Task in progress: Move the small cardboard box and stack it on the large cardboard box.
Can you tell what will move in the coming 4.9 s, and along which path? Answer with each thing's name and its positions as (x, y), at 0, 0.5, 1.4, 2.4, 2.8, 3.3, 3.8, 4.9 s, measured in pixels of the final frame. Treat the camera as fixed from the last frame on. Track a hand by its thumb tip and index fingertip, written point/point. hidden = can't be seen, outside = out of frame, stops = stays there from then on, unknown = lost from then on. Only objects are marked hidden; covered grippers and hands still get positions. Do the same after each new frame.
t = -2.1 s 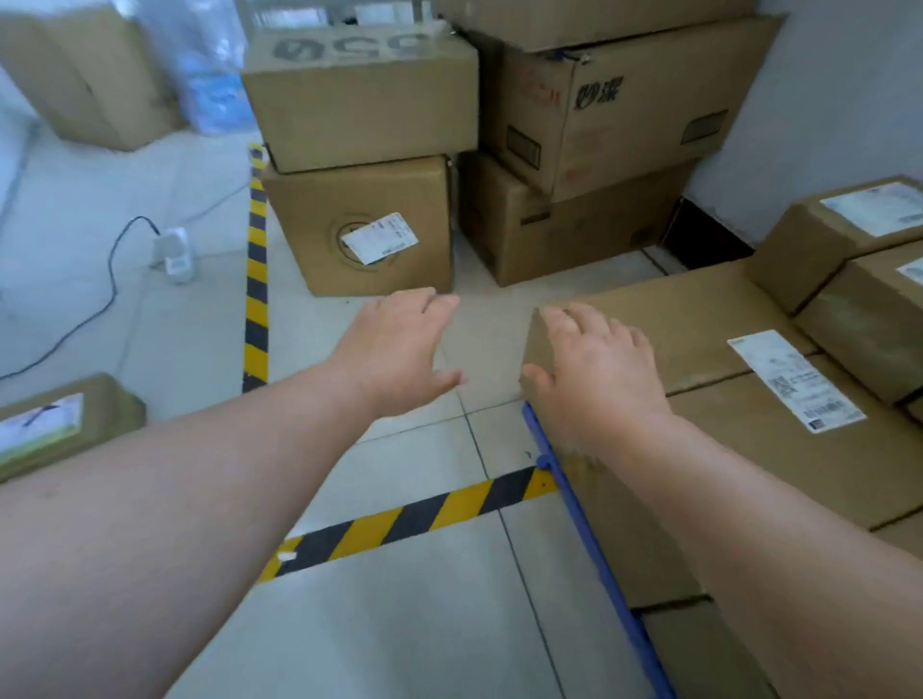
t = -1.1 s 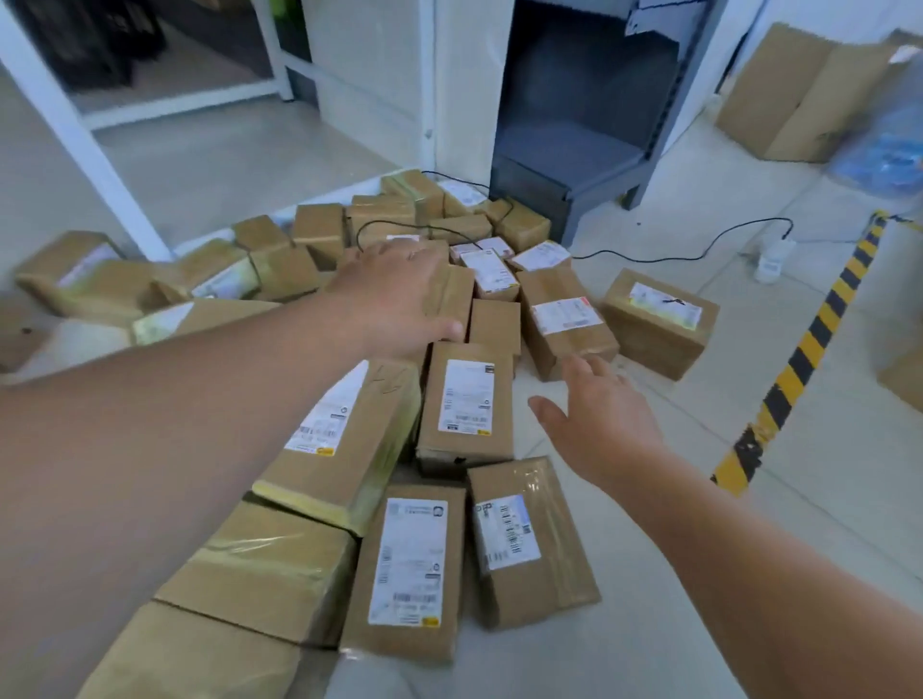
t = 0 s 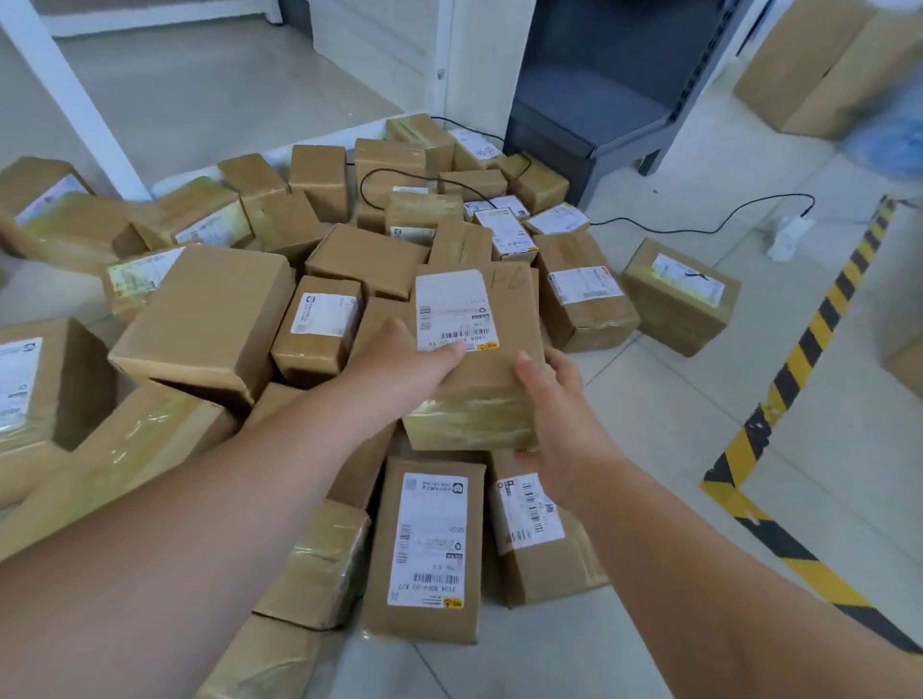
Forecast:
small cardboard box marked 1-6: (473, 350) (707, 391) outside hidden hidden hidden hidden hidden
small cardboard box with black-cornered label: hidden (504, 361) (693, 401) hidden hidden hidden hidden hidden
left hand: (455, 336)/(426, 337) (556, 404)/(494, 343) (719, 480)/(695, 357) unknown
right hand: (518, 354)/(528, 348) (756, 425)/(752, 405) outside unknown

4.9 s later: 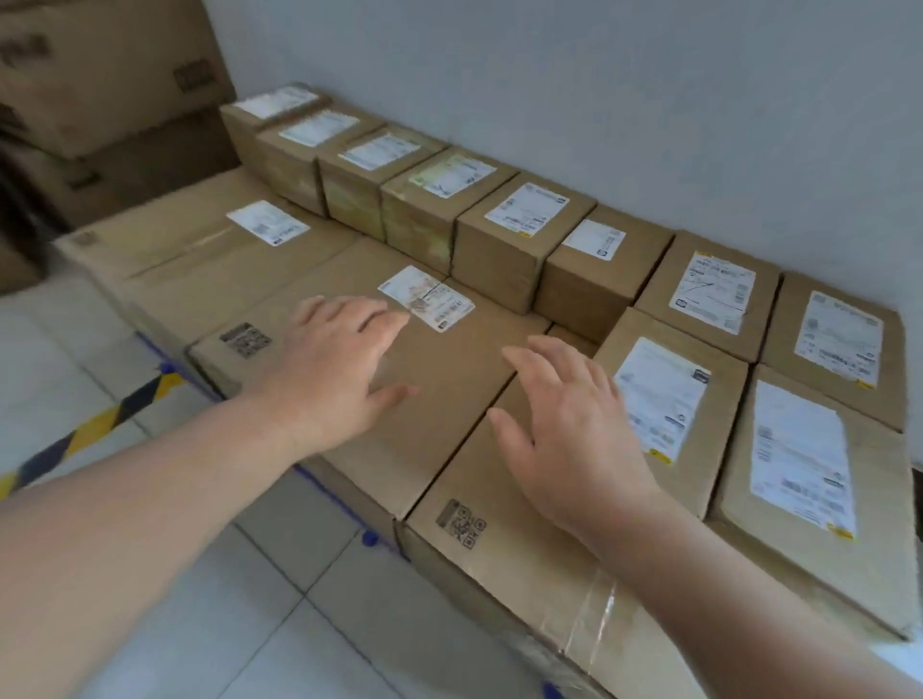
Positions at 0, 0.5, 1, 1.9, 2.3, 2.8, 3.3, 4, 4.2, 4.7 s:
small cardboard box with long white label: outside outside outside outside outside outside outside outside outside (164, 143)
small taped cardboard box with blue-marked label: outside outside outside outside outside outside outside outside (40, 285) (391, 232)
left hand: (423, 386)/(403, 309) outside unknown
right hand: (494, 406)/(507, 344) outside outside outside outside outside outside outside (43, 324)/(146, 278) (413, 249)/(426, 271)

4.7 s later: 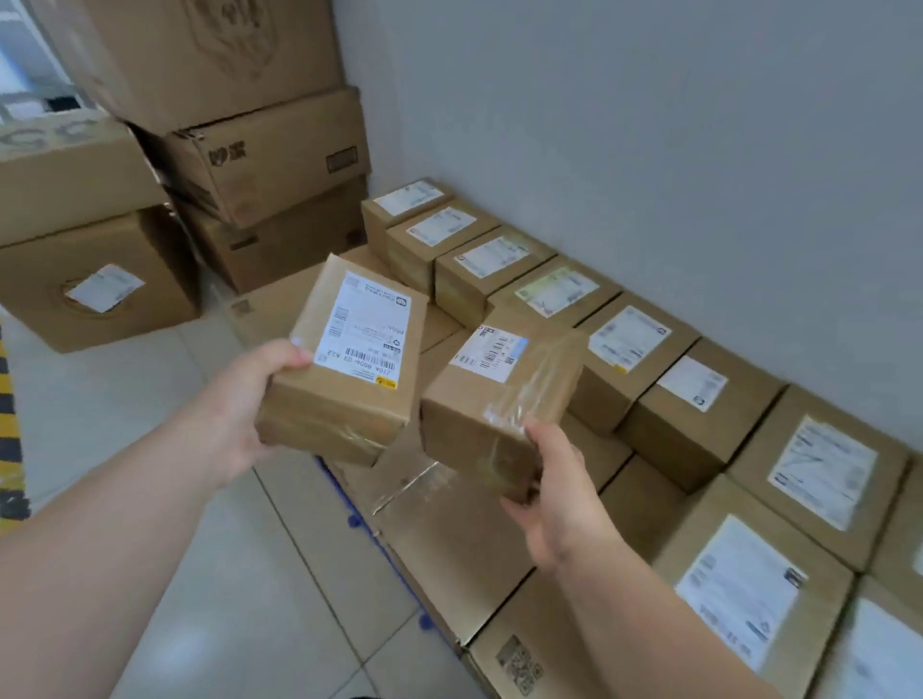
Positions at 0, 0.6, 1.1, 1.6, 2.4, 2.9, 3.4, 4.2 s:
small cardboard box with long white label: (349, 359) (497, 429) (512, 429) (536, 423) (554, 423) stops
small taped cardboard box with blue-marked label: (502, 393) (594, 483) (607, 481) (626, 481) (636, 496) stops
left hand: (312, 359)/(317, 364) (461, 411)/(463, 420) (467, 423)/(471, 398) (492, 417)/(485, 385) (330, 469)/(313, 397) outside unknown
right hand: (521, 422)/(527, 426) (592, 523)/(609, 482) (527, 513)/(544, 443) (548, 505)/(581, 438) (399, 483)/(406, 419) outside outside outside

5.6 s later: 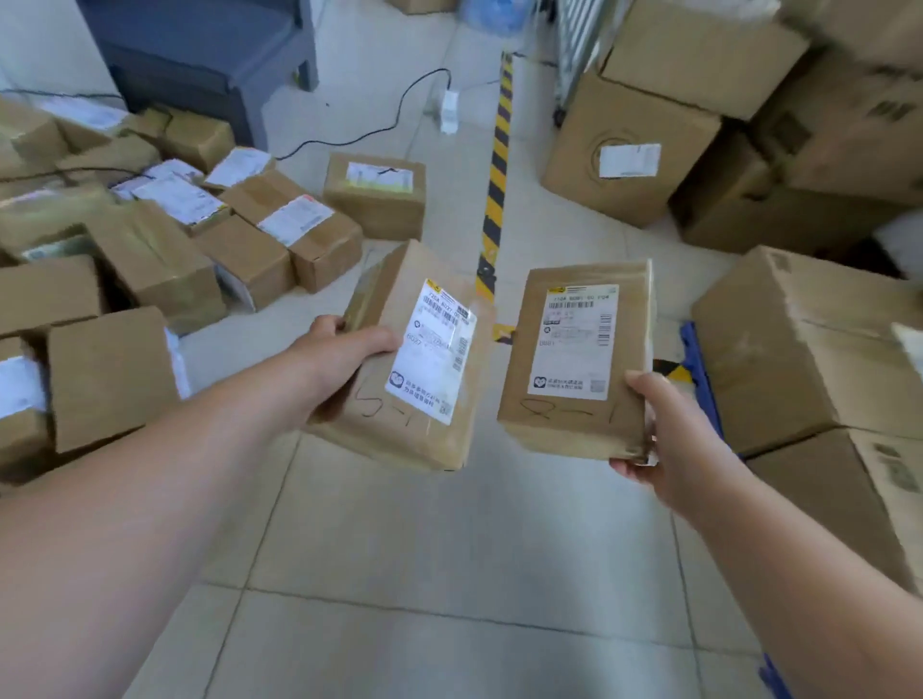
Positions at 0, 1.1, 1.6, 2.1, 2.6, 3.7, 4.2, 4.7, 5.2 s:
small yellow-taped cardboard box marked 5-1: (404, 356) outside outside outside outside hidden hidden hidden hidden
small cardboard box marked 8-1: (580, 360) outside outside outside outside hidden hidden hidden hidden
left hand: (397, 329)/(358, 323) outside outside outside outside (526, 253)/(515, 195) (139, 308)/(71, 227) outside (125, 395)/(55, 360)
right hand: (623, 376)/(624, 380) outside outside outside outside (603, 281)/(616, 233) (291, 342)/(290, 279) (87, 467)/(87, 403) (159, 425)/(179, 373)

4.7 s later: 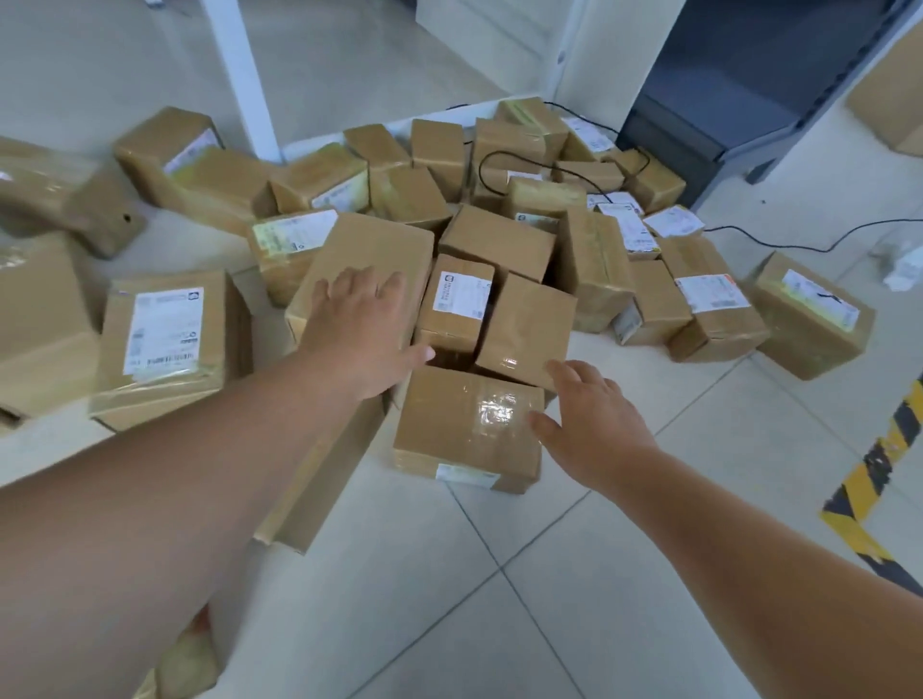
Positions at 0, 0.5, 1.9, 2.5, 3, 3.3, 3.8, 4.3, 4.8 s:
small cardboard box with barcode label along its seam: (526, 330) (534, 326) (650, 415) (825, 461) outside outside hidden hidden hidden
small clear-taped cardboard box with crosswise label: (470, 427) (470, 427) (489, 441) (641, 383) outside outside outside outside outside
left hand: (431, 343)/(396, 268) (547, 362)/(518, 305) (457, 496)/(500, 381) (653, 375)/(633, 388) outside outside unknown
right hand: (530, 408)/(547, 358) (557, 403)/(584, 370) (667, 421)/(655, 431) (838, 480)/(818, 494) outside outside unknown

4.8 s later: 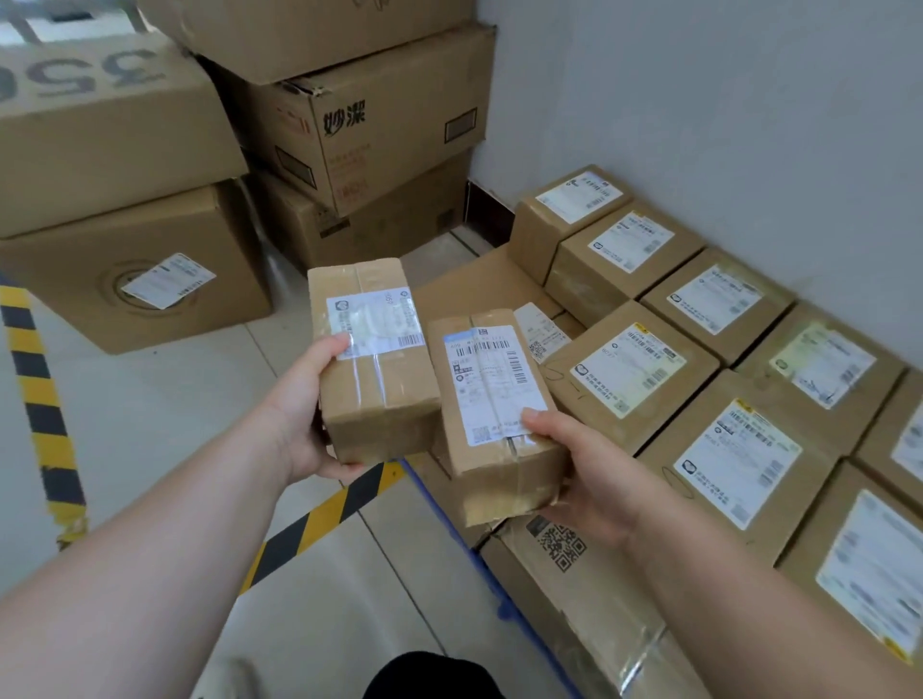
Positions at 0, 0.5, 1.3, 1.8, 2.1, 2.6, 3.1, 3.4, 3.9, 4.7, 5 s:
small cardboard box with barcode label along its seam: (493, 412) (547, 481) (620, 540) (655, 603) (655, 603) hidden hidden hidden hidden hidden hidden
small clear-taped cardboard box with crosswise label: (372, 357) (361, 335) (409, 363) (470, 400) (470, 371) (470, 371) hidden hidden hidden hidden hidden
left hand: (359, 339)/(371, 369) (357, 323)/(371, 353) (415, 352)/(418, 391) (467, 410)/(450, 430) (335, 433)/(256, 375) outside outside outside outside outside outside
right hand: (516, 420)/(501, 425) (569, 478)/(551, 483) (580, 588)/(620, 453) (542, 504)/(584, 411) (400, 485)/(425, 384) outside outside outside outside outside outside

